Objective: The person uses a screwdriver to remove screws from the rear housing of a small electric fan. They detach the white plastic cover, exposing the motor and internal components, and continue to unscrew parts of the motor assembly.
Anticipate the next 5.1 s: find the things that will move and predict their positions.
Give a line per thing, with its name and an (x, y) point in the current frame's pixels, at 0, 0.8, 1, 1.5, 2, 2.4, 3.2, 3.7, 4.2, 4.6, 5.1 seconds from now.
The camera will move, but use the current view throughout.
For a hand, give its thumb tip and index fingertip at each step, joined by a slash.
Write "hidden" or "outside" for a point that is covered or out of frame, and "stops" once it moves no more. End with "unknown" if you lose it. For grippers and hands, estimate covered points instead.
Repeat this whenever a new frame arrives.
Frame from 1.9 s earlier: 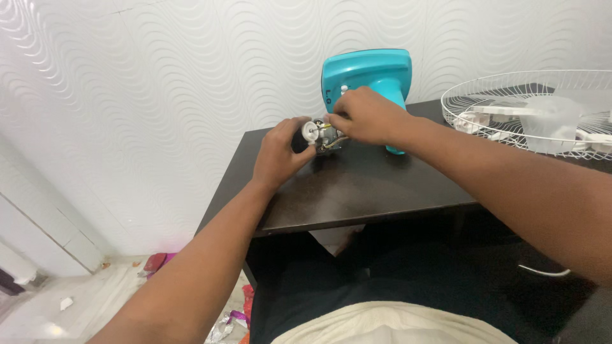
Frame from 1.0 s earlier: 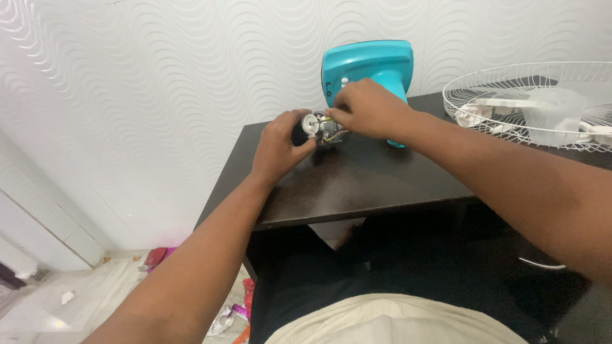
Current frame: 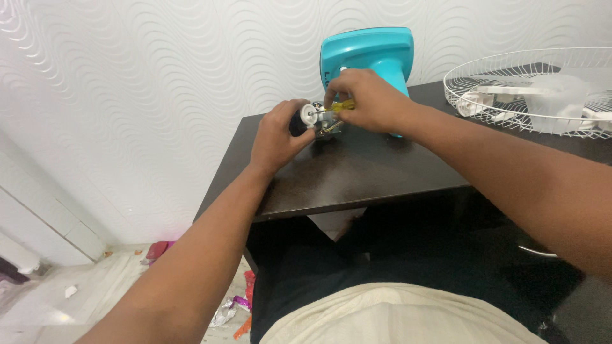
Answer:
yellow-handled screwdriver: (338, 107) (321, 101) (322, 102) (326, 89) (357, 59) (445, 61) (439, 114) (441, 112) (399, 75) (399, 76) (397, 91)
round white plastic disc: (309, 114) (306, 114) (306, 115) (308, 116) (308, 114) (296, 118) (290, 129) (267, 120) (350, 110) (382, 102) (394, 113)
small metal screw: (311, 114) hidden hidden hidden hidden (415, 74) hidden hidden hidden hidden hidden
left hand: (314, 129)/(308, 104) (314, 128)/(305, 101) (314, 128)/(305, 100) (316, 129)/(304, 97) (315, 127)/(303, 103) (303, 125)/(294, 110) (295, 135)/(285, 122) (273, 109)/(270, 110) (319, 90)/(355, 76) (353, 78)/(384, 64) (372, 91)/(392, 77)
right hand: (331, 117)/(330, 104) (313, 118)/(314, 106) (314, 115)/(313, 107) (312, 113)/(316, 107) (339, 82)/(332, 78) (421, 77)/(413, 77) (444, 128)/(442, 118) (433, 122)/(433, 114) (374, 98)/(376, 93) (383, 99)/(389, 97) (398, 113)/(403, 107)

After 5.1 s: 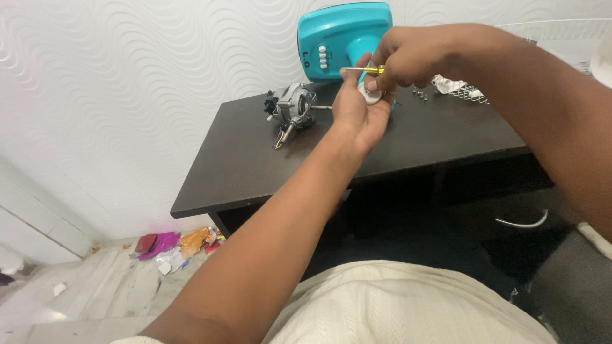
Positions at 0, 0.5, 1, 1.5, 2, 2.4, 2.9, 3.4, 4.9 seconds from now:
yellow-handled screwdriver: (371, 70) (369, 46) (422, 53) (515, 57) (504, 72) (512, 59) (370, 93) (339, 106) (341, 105)
round white plastic disc: (369, 92) (366, 84) (400, 64) (495, 74) (492, 81) (489, 88) (488, 94) stops
left hand: (348, 71)/(368, 56) (340, 66)/(369, 47) (343, 56)/(394, 41) (377, 75)/(395, 79) (380, 79)/(397, 84) (389, 85)/(397, 86) (270, 80)/(272, 81) (262, 96)/(274, 112) (260, 85)/(253, 82)
right hand: (373, 92)/(378, 86) (364, 78)/(368, 54) (413, 71)/(415, 52) (507, 77)/(516, 60) (502, 87)/(508, 69) (498, 81)/(506, 68) (356, 104)/(359, 98) (329, 112)/(332, 115) (330, 110)/(333, 101)

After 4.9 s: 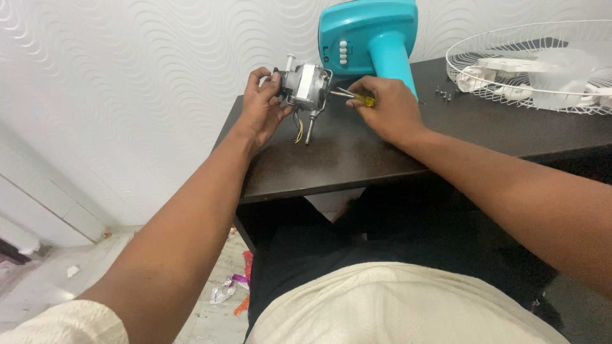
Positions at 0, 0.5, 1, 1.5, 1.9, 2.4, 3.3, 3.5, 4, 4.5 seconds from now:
yellow-handled screwdriver: (361, 97) (361, 99) (358, 102) (359, 102) (360, 100) (371, 91) (369, 99) (367, 100) (361, 109) (361, 107)
metal fan motor with black gearbox: (306, 86) (308, 83) (310, 85) (303, 80) (287, 93) (289, 95) (280, 91) (285, 93) (288, 90) (287, 68)
left hand: (279, 74)/(272, 71) (276, 71)/(270, 46) (290, 77)/(275, 44) (312, 88)/(283, 9) (293, 108)/(294, 45) (293, 110)/(299, 64) (296, 111)/(267, 68) (292, 115)/(270, 72) (296, 107)/(272, 77) (276, 67)/(270, 69)
right hand: (348, 102)/(352, 94) (346, 103)/(357, 99) (349, 108)/(357, 102) (350, 106)/(353, 99) (351, 103)/(354, 100) (359, 93)/(364, 90) (357, 101)/(360, 96) (356, 104)/(359, 98) (352, 112)/(354, 104) (352, 111)/(354, 102)

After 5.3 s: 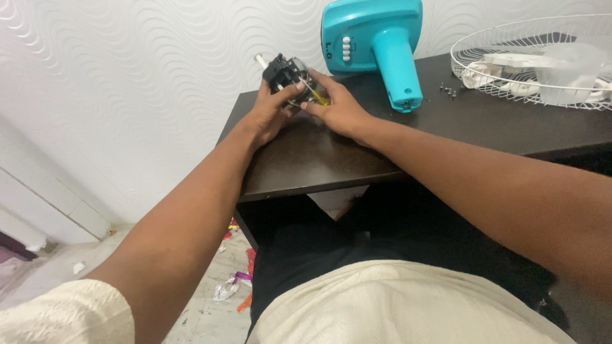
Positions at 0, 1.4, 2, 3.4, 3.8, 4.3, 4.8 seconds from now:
yellow-handled screwdriver: (318, 97) (346, 77) (342, 90) (345, 94) (344, 92) (342, 96) (346, 97)
metal fan motor with black gearbox: (290, 79) (312, 93) (315, 100) (316, 102) stops
left hand: (301, 89)/(283, 63) (318, 118)/(300, 69) (318, 124)/(305, 79) (314, 123)/(310, 78) (306, 79)/(307, 86) stops
right hand: (303, 106)/(308, 69) (352, 81)/(350, 76) (347, 87)/(348, 88) (349, 84)/(356, 91) (349, 85)/(356, 89) (344, 87)/(350, 96) (355, 85)/(355, 101)

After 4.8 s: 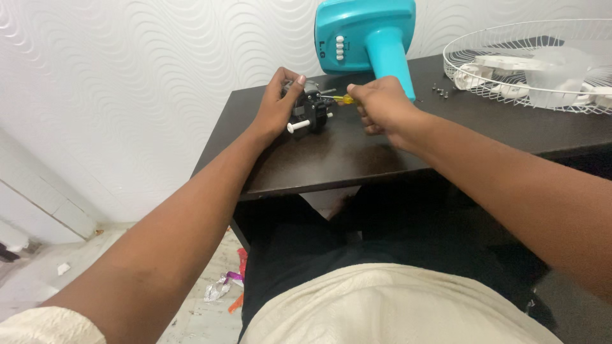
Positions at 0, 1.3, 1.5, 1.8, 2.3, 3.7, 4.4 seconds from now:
yellow-handled screwdriver: (342, 99) (328, 96) (326, 94) (333, 89) (335, 84) (333, 88) (336, 93)
right hand: (351, 87)/(352, 104) (348, 105)/(329, 92) (330, 95)/(339, 91) (335, 95)/(331, 88) (333, 90)/(331, 82) (331, 81)/(342, 78) (341, 96)/(347, 92)

